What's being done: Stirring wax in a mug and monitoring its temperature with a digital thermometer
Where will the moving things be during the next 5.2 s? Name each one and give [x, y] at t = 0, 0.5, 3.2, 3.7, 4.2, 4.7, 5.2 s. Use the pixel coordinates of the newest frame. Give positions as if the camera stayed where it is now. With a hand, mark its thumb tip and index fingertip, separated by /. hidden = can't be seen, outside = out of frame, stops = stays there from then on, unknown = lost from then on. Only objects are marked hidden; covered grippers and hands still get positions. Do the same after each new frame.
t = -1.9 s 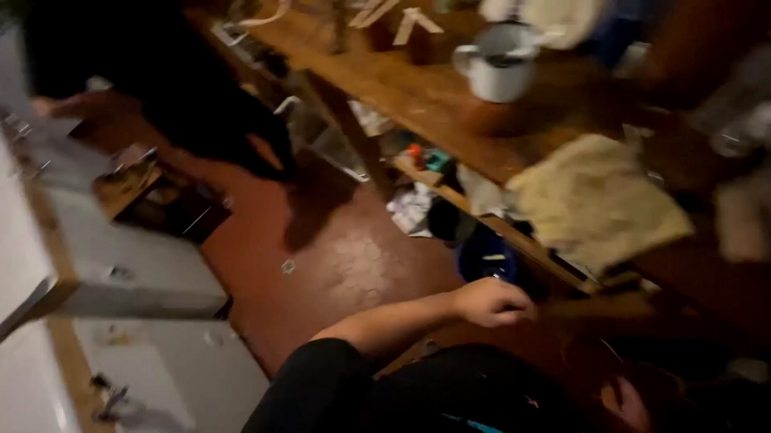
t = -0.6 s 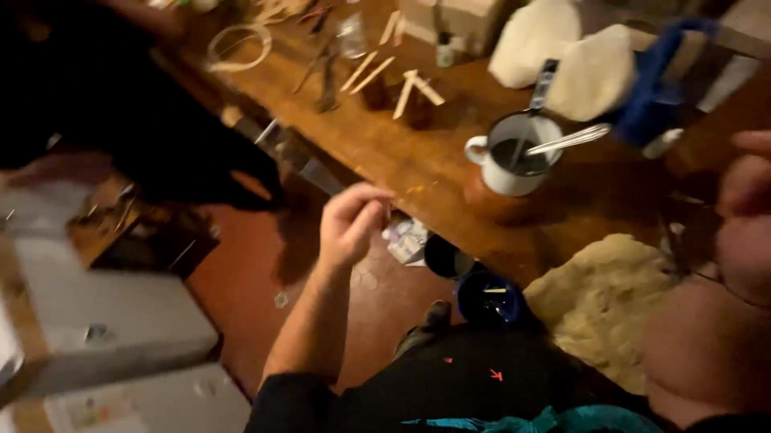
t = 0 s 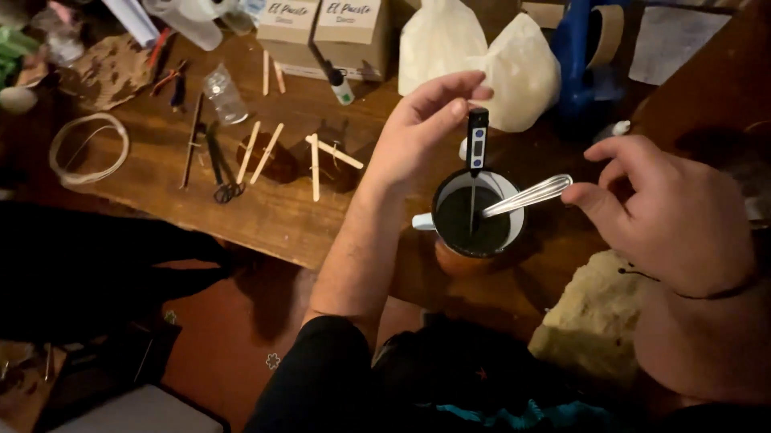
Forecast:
digital probe thermometer: [477, 152] [463, 159] hidden hidden hidden [434, 174] [430, 172]
metal stirring spoon: [524, 198] [517, 197] hidden hidden [509, 222] [511, 217] [492, 234]
left hand: [464, 105]/[479, 78] [451, 149]/[470, 117] unknown
right hand: [563, 190]/[596, 155] [532, 202]/[551, 186] unknown

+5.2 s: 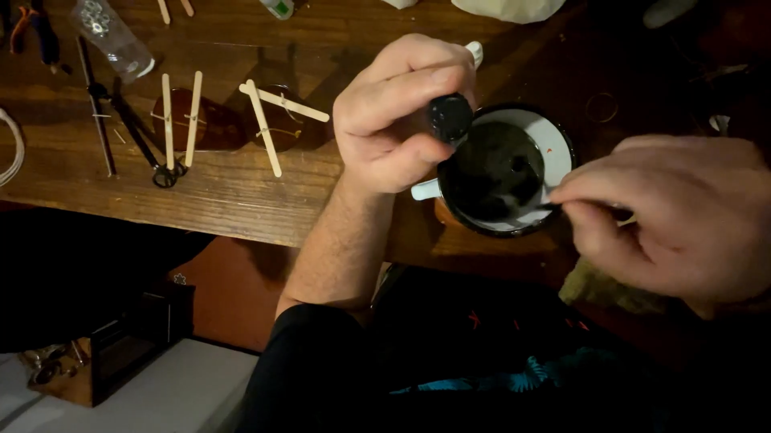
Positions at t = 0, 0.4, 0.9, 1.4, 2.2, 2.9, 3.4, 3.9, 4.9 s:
digital probe thermometer: [452, 124] [451, 124] [460, 131] [462, 135] [459, 140] [451, 141] [452, 141] [452, 146] [458, 155]
metal stirring spoon: [552, 198] [564, 167] [562, 180] [551, 185] [566, 150] [563, 178] [573, 166] [580, 154] [563, 158]
left hand: [440, 146]/[460, 79] [440, 145]/[456, 78] [444, 144]/[464, 75] [441, 140]/[474, 66] [437, 132]/[476, 64] [430, 133]/[474, 66] [432, 134]/[472, 66] [432, 138]/[470, 73] [435, 144]/[472, 79]
right hand: [565, 200]/[553, 192] [595, 177]/[578, 150] [596, 194]/[578, 164] [584, 193]/[553, 175] [592, 156]/[573, 127] [600, 158]/[572, 156] [605, 146]/[590, 144] [616, 137]/[596, 137] [584, 165]/[558, 144]

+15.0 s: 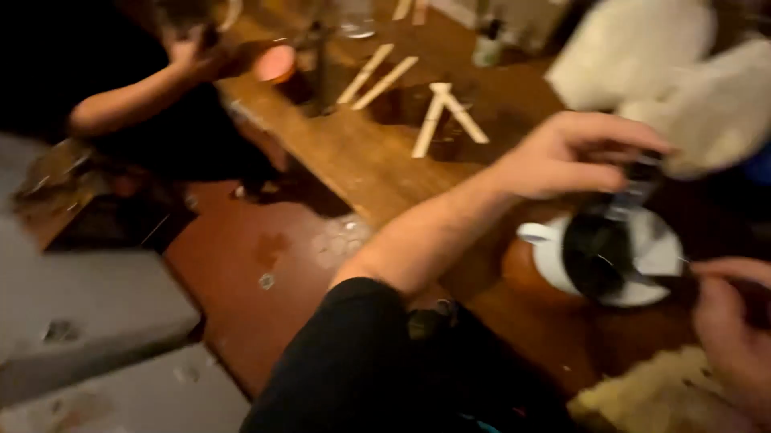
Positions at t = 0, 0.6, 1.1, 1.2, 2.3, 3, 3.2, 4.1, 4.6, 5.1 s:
digital probe thermometer: [631, 195] [629, 192] [624, 189] [624, 188] [622, 190] [620, 191] [620, 191] [620, 193] [615, 193] [610, 190]
metal stirring spoon: [675, 281] [683, 265] [681, 258] [666, 258] [685, 271] [662, 266] [686, 264] [667, 268] [656, 281] [679, 262]
left hand: [623, 182]/[657, 145] [622, 171]/[671, 142] [617, 168]/[668, 140] [617, 169]/[665, 140] [615, 170]/[661, 139] [613, 172]/[661, 142] [612, 172]/[660, 141] [613, 173]/[660, 143] [604, 174]/[651, 143] [601, 172]/[645, 140]
right hand: [708, 281]/[688, 272] [733, 264]/[712, 256] [725, 255]/[708, 245] [700, 260]/[684, 249] [730, 268]/[709, 256] [697, 260]/[677, 258] [730, 262]/[706, 255] [709, 266]/[691, 260] [698, 278]/[678, 273] [722, 262]/[703, 255]

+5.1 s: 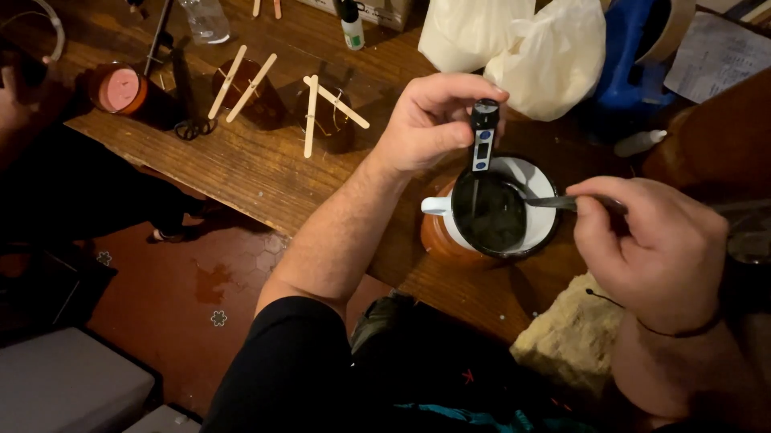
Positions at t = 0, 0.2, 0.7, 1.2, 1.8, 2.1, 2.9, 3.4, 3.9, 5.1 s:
digital probe thermometer: [482, 152] [478, 143] stops
metal stirring spoon: [559, 202] [548, 222] [558, 205] [542, 242] [547, 226] [546, 233] [545, 231] [544, 223] [542, 215] [564, 206]
left hand: [469, 136]/[498, 96] [461, 130]/[494, 88] [456, 126]/[488, 80] stops
right hand: [592, 193]/[575, 191] [582, 212]/[562, 209] [589, 197]/[573, 193] [569, 229]/[552, 227] [578, 215]/[562, 215] [577, 221]/[558, 221] [573, 218]/[560, 218] [577, 212]/[557, 211] [571, 207]/[556, 203] [599, 195]/[579, 191]

